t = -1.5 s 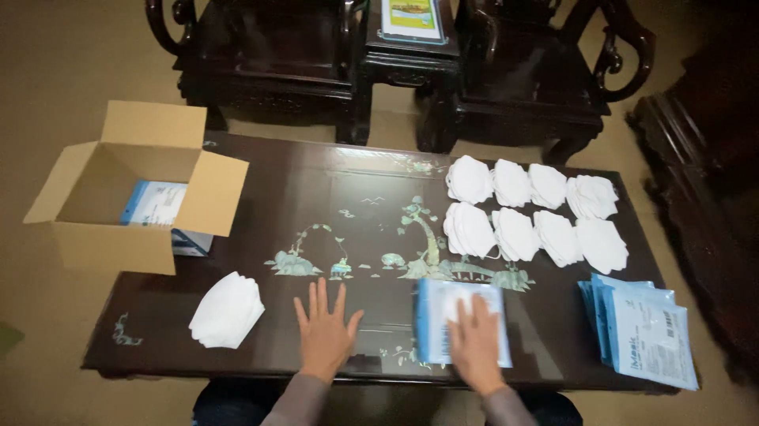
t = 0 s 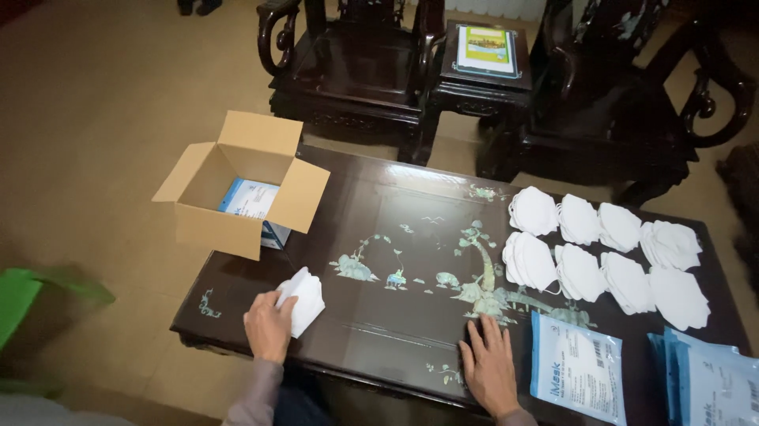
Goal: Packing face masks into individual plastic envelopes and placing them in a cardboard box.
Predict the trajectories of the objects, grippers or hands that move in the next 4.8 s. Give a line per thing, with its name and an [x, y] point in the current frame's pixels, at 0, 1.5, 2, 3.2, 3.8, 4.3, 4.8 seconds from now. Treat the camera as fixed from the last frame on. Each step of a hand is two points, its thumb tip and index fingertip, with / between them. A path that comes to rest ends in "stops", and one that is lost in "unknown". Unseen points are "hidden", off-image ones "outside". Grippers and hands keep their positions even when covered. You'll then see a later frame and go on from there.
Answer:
blue and white plastic envelope: [578, 367] [578, 367] [578, 367] [521, 351] [509, 348] [497, 343] [473, 351]
white folded face mask: [296, 296] [436, 342] [424, 322] [462, 348] [469, 354] [479, 342] hidden
left hand: [295, 298]/[283, 297] [433, 337]/[435, 328] [427, 321]/[430, 324] [459, 345]/[463, 351] [466, 354]/[462, 363] [472, 333]/[490, 340] [459, 343]/[459, 339]
right hand: [462, 347]/[469, 323] [462, 327]/[453, 321] [449, 327]/[450, 322] [493, 355]/[496, 356] [492, 357]/[493, 358] [474, 364]/[482, 375] [513, 348]/[519, 337]

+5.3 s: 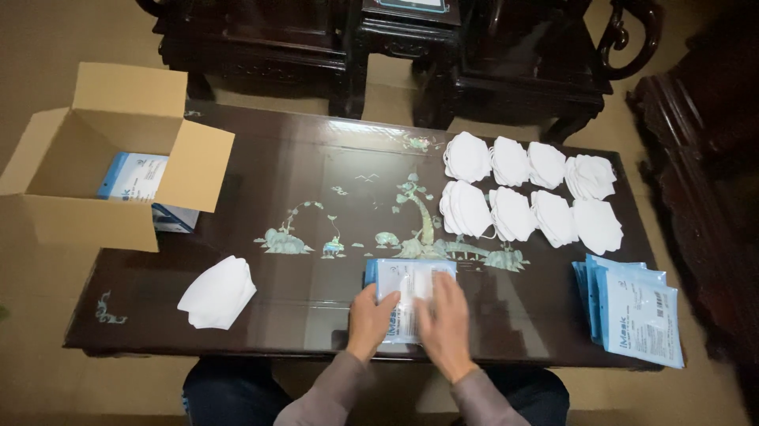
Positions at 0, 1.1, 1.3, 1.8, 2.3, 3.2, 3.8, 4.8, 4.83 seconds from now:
blue and white plastic envelope: [410, 301] [512, 304] [511, 302] [511, 302] [511, 302] [511, 302] [511, 302] [465, 300] [461, 300]
white folded face mask: [216, 292] [216, 292] [216, 292] [226, 287] [225, 281] [385, 274] [369, 294] [412, 309] [411, 309]
left hand: [395, 295]/[394, 295] [347, 290]/[332, 264] [346, 291]/[331, 266] [222, 285]/[201, 272] [226, 287]/[218, 292] [372, 291]/[375, 287] [370, 290]/[374, 290] [411, 302]/[416, 303] [411, 302]/[416, 302]
right hand: [423, 298]/[430, 274] [460, 298]/[469, 272] [406, 300]/[414, 272] [402, 300]/[410, 274] [403, 299]/[413, 272] [386, 297]/[389, 295] [387, 294]/[391, 291] [437, 316]/[441, 308] [435, 318]/[437, 309]

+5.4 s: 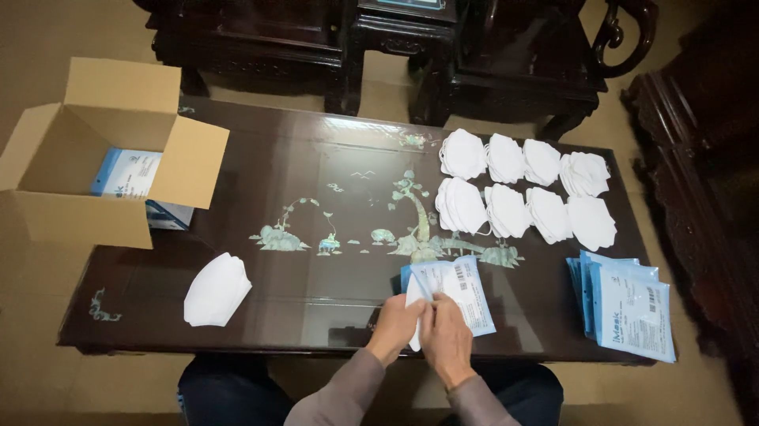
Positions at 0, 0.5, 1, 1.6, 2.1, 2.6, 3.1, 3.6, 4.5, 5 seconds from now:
blue and white plastic envelope: [449, 297] [405, 299] [401, 300] [407, 298] [516, 301] stops
white folded face mask: [217, 290] [217, 290] [217, 290] [217, 290] [217, 290] [217, 290] [220, 286] [340, 295] [379, 297] [365, 285]
left hand: [422, 301]/[430, 309] [403, 294]/[415, 291] [387, 287]/[387, 286] [383, 291]/[361, 265] [335, 284]/[316, 256] [272, 275]/[266, 259] [220, 290]/[196, 280] [330, 284]/[329, 279] [378, 299]/[373, 283] [369, 283]/[374, 283]
right hand: [427, 310]/[432, 311] [427, 310]/[437, 301] [438, 299]/[441, 286] [395, 298]/[402, 269] [500, 299]/[511, 275] [399, 304]/[406, 276] [400, 303]/[406, 276] [391, 292]/[383, 272] [402, 283]/[392, 280] [389, 285]/[391, 284]

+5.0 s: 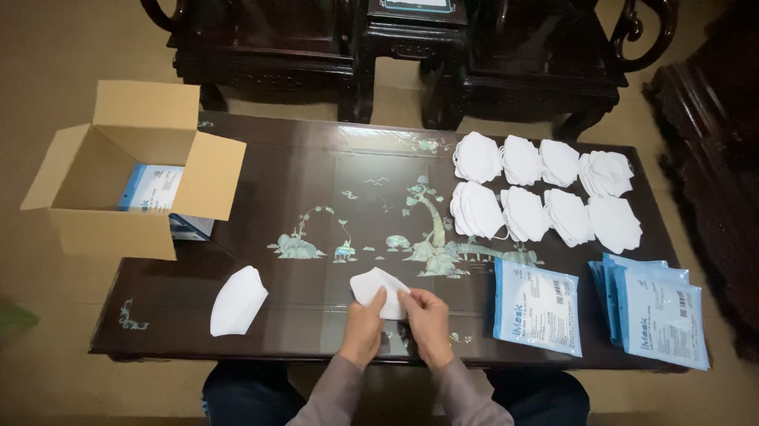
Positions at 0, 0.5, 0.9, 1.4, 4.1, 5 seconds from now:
blue and white plastic envelope: [536, 306] [535, 305] [489, 301] [466, 298] [539, 305] [539, 300]
white folded face mask: [379, 292] [381, 295] [419, 308] [422, 312] hidden hidden
white folded face mask: [238, 301] [238, 301] [238, 301] [238, 301] [238, 301] [217, 313]
left hand: [384, 291]/[389, 290] [384, 292]/[390, 290] [421, 305]/[426, 308] [421, 311]/[419, 321] [364, 284]/[358, 266] [250, 294]/[224, 287]
right hand: [404, 292]/[406, 291] [493, 304]/[518, 294] [463, 313]/[467, 306] [447, 305]/[451, 301] [526, 311]/[529, 289] [420, 301]/[429, 276]

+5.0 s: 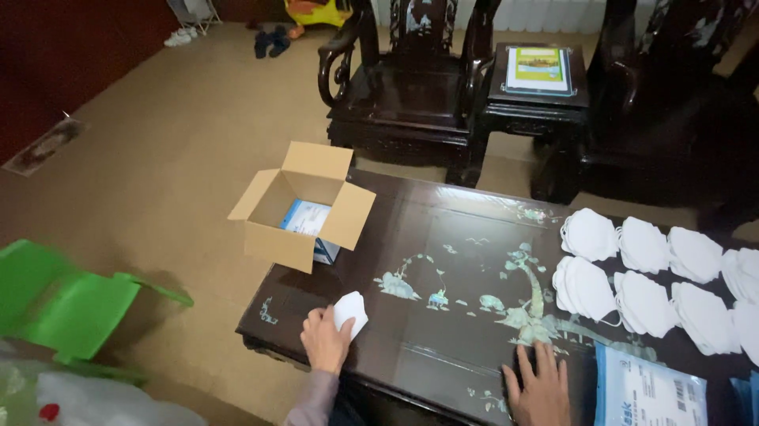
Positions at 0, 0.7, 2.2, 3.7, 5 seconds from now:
blue and white plastic envelope: [650, 391] [650, 391] [650, 391] [646, 403] [537, 365]
white folded face mask: [349, 315] [339, 324] [485, 326] [477, 340] [518, 344]
left hand: [352, 318]/[334, 307] [354, 323]/[334, 313] [466, 336]/[469, 336] [468, 344]/[471, 343] [517, 349]/[542, 362]
right hand: [506, 370]/[519, 347] [506, 369]/[518, 348] [484, 346]/[483, 349] [593, 389]/[623, 385] [516, 386]/[522, 396]

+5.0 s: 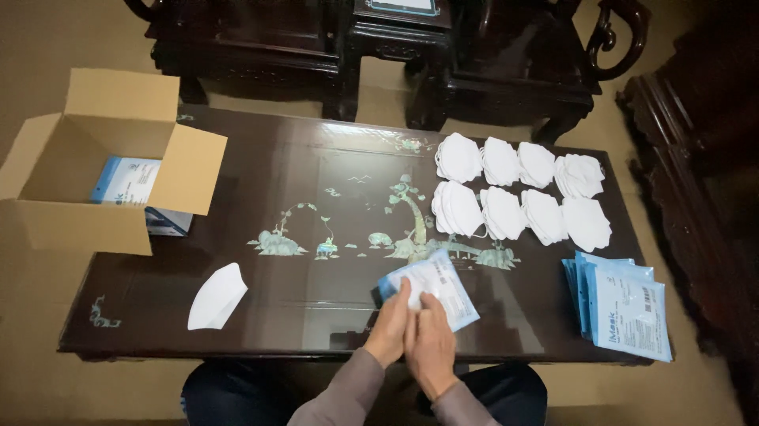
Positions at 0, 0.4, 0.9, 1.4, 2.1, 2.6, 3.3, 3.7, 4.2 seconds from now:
blue and white plastic envelope: [429, 295] [406, 299] [400, 301] [402, 300] [519, 303] stops
white folded face mask: [217, 297] [217, 297] [217, 297] [217, 297] [217, 297] [217, 297] [250, 290] [368, 283] [380, 271]
left hand: [410, 282]/[433, 288] [393, 292]/[401, 287] [384, 290]/[361, 305] [380, 294]/[370, 269] [340, 290]/[328, 265] [304, 283]/[298, 267] [245, 302]/[243, 303] [360, 279]/[349, 269] [372, 290]/[371, 285]
right hand: [412, 315]/[418, 323] [445, 295]/[452, 280] [435, 296]/[445, 278] [388, 299]/[401, 275] [505, 298]/[519, 280] [395, 301]/[403, 274] [399, 298]/[408, 273] [382, 296]/[376, 291] [384, 292]/[384, 289]

